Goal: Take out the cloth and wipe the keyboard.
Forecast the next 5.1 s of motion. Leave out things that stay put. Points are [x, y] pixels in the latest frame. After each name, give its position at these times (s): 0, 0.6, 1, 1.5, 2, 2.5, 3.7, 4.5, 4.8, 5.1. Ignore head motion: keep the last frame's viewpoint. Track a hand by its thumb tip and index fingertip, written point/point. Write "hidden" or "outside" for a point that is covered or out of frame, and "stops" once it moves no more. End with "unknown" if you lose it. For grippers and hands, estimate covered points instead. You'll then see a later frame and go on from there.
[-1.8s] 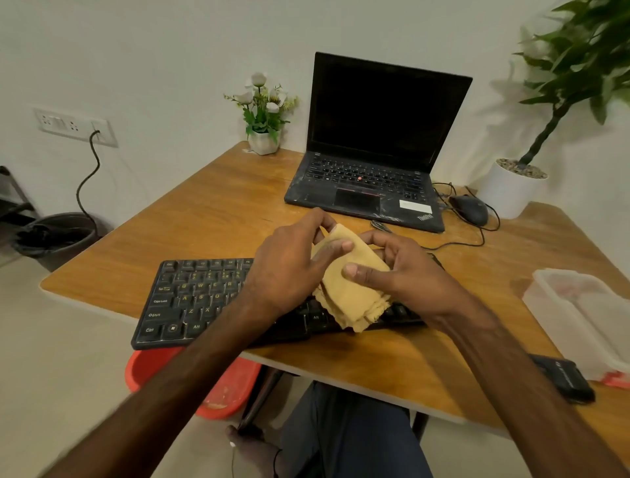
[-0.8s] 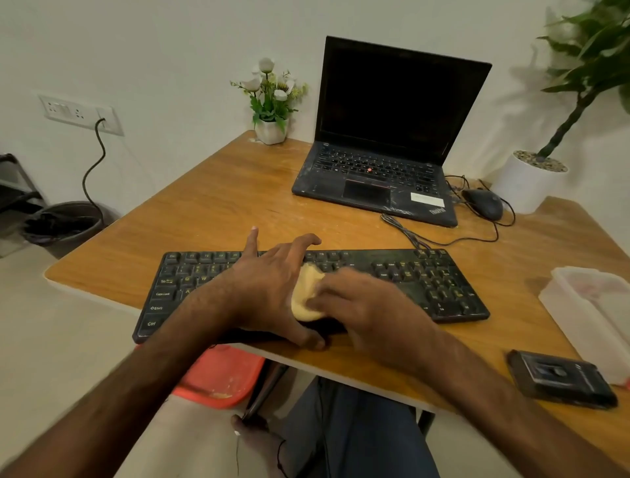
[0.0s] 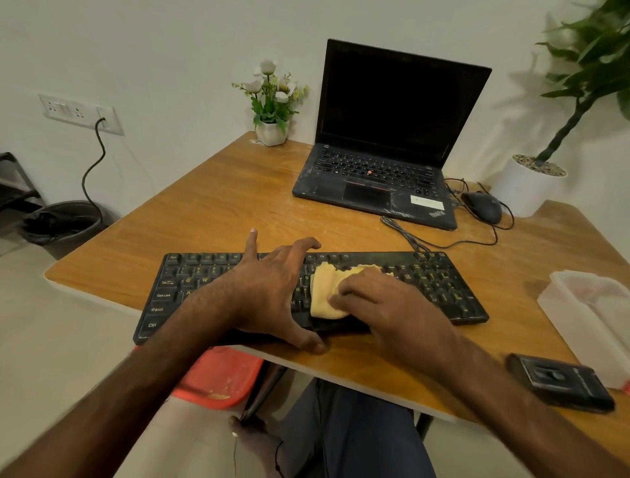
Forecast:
yellow cloth: [329, 289] [353, 242] [343, 252] [362, 238] [341, 239] [326, 240] [338, 242] [328, 243] [325, 260] [310, 281]
left hand: [325, 344]/[324, 238] [325, 344]/[322, 235] [326, 344]/[322, 233] [309, 340]/[303, 225] stops
right hand: [353, 325]/[335, 300] [368, 253]/[353, 237] [362, 267]/[349, 251] [377, 248]/[363, 228] [356, 244]/[341, 227] [336, 251]/[323, 233] [353, 248]/[339, 230] [341, 254]/[329, 236] [347, 271]/[332, 251] [330, 295]/[309, 265]

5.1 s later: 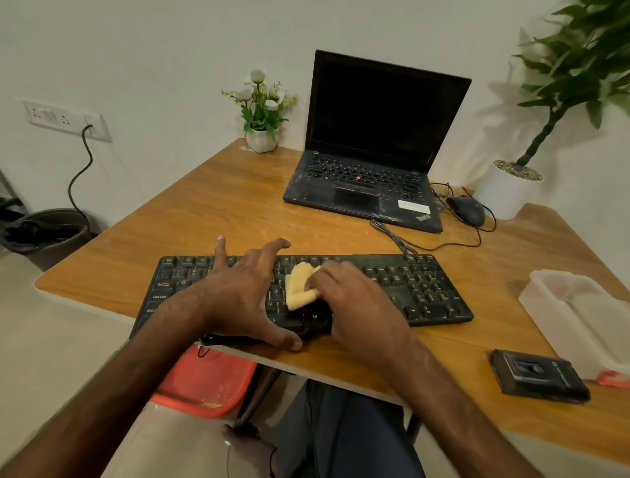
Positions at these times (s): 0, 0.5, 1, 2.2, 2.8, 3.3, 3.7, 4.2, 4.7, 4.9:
yellow cloth: [301, 285] [322, 284] [294, 299] [288, 304] [326, 267] [320, 285] [338, 298] [317, 280] [342, 270] [349, 270]
black keyboard: [305, 296] [303, 295] [308, 295] [307, 294] [304, 295] [303, 294] [305, 294] [310, 286] [338, 275] [347, 272]
left hand: [302, 340]/[293, 235] [301, 341]/[292, 236] [301, 342]/[291, 239] [299, 342]/[290, 238] [300, 340]/[288, 241] [299, 341]/[290, 241] [300, 340]/[291, 241] [315, 329]/[299, 236] [338, 315]/[327, 233] [336, 308]/[323, 224]
right hand: [321, 298]/[300, 269] [342, 310]/[326, 287] [314, 320]/[299, 303] [312, 317]/[294, 307] [345, 285]/[329, 272] [344, 299]/[325, 287] [356, 323]/[340, 303] [336, 300]/[319, 280] [359, 293]/[346, 271] [366, 293]/[353, 270]

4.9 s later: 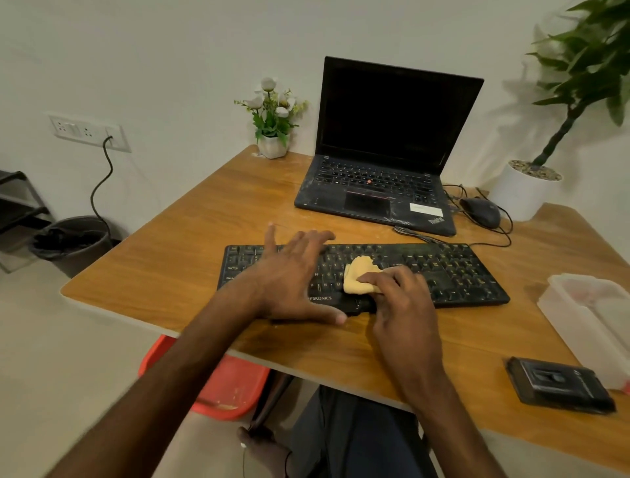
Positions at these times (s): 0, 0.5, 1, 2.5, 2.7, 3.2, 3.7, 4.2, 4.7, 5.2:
yellow cloth: [360, 275] [278, 290] [288, 287] [291, 310] [268, 308] [268, 310] [235, 302] [241, 297] [278, 296] [299, 290]
left hand: [348, 313]/[334, 230] [282, 328]/[261, 240] [281, 323]/[260, 244] [251, 339]/[253, 248] [249, 340]/[252, 248] [249, 339]/[250, 250] [246, 345]/[250, 250] [255, 339]/[251, 247] [255, 340]/[253, 247] [257, 330]/[257, 249]
right hand: [379, 298]/[365, 275] [295, 316]/[285, 302] [289, 304]/[289, 275] [312, 354]/[295, 328] [293, 347]/[269, 323] [291, 344]/[267, 322] [251, 307]/[236, 300] [256, 318]/[246, 303] [295, 322]/[280, 304] [313, 318]/[302, 298]

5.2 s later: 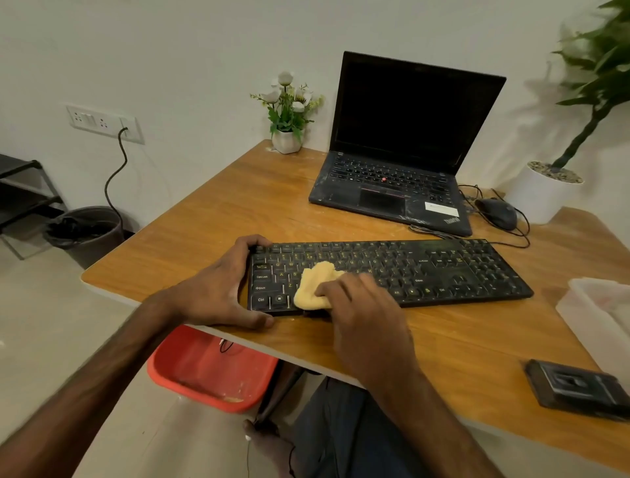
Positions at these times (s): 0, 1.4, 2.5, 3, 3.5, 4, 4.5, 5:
yellow cloth: [315, 285] [285, 277] [268, 270] [265, 277] [285, 259] [256, 262] [261, 268] [266, 264]
right hand: [329, 313]/[319, 292] [285, 298]/[285, 269] [267, 278]/[268, 253] [271, 289]/[258, 263] [302, 283]/[291, 262] [277, 265]/[259, 258] [275, 268]/[263, 262] [280, 263]/[270, 258]

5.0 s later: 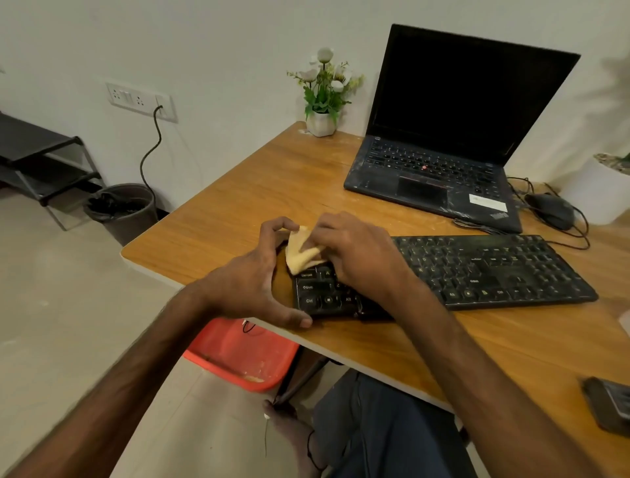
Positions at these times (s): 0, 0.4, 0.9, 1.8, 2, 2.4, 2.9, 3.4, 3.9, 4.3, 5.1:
yellow cloth: [302, 251] [313, 279] [308, 261] [300, 240] [306, 227] [310, 227] [316, 239] [314, 234] [327, 228] [361, 231] [328, 232]
left hand: [310, 323]/[301, 224] [310, 325]/[301, 222] [309, 325]/[302, 226] [310, 326]/[298, 215] [311, 326]/[301, 216] [312, 326]/[302, 218] [326, 325]/[315, 212] [326, 321]/[315, 222] [322, 323]/[314, 225] [322, 324]/[312, 224] [317, 323]/[308, 225]
right hand: [317, 251]/[306, 245] [335, 312]/[319, 291] [327, 294]/[312, 269] [311, 247]/[300, 234] [317, 229]/[307, 212] [319, 227]/[310, 211] [322, 247]/[307, 224] [320, 233]/[309, 221] [329, 227]/[319, 216] [372, 237]/[356, 226] [338, 240]/[322, 228]

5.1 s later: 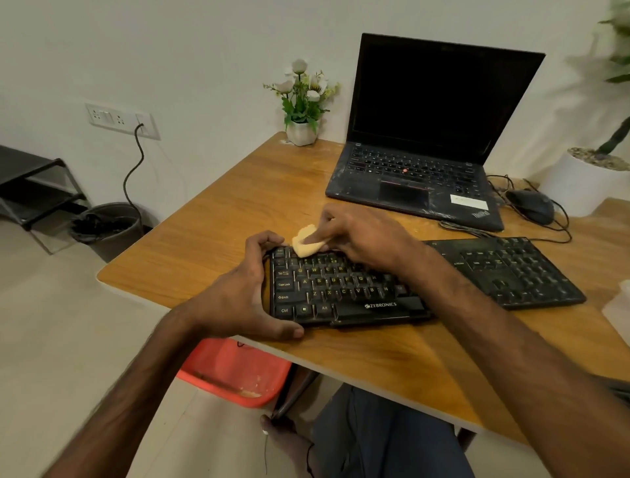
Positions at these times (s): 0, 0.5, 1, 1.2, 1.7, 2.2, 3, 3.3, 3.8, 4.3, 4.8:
yellow cloth: [308, 241] [348, 239] [364, 226] [365, 240] [396, 239] [405, 240] [309, 282] [306, 258] [291, 283] [303, 272] [285, 251]
left hand: [299, 337]/[287, 236] [305, 342]/[291, 230] [306, 337]/[292, 239] [304, 336]/[291, 240] [304, 339]/[291, 241] [307, 340]/[293, 242] [309, 336]/[294, 244] [309, 340]/[293, 238] [310, 339]/[292, 240] [308, 339]/[293, 243] [308, 342]/[286, 218]
right hand: [319, 249]/[302, 238] [362, 242]/[345, 230] [376, 233]/[361, 222] [382, 248]/[364, 241] [415, 247]/[396, 237] [421, 242]/[403, 230] [324, 289]/[305, 282] [317, 266]/[302, 258] [309, 292]/[289, 285] [322, 275]/[302, 272] [298, 256]/[285, 240]

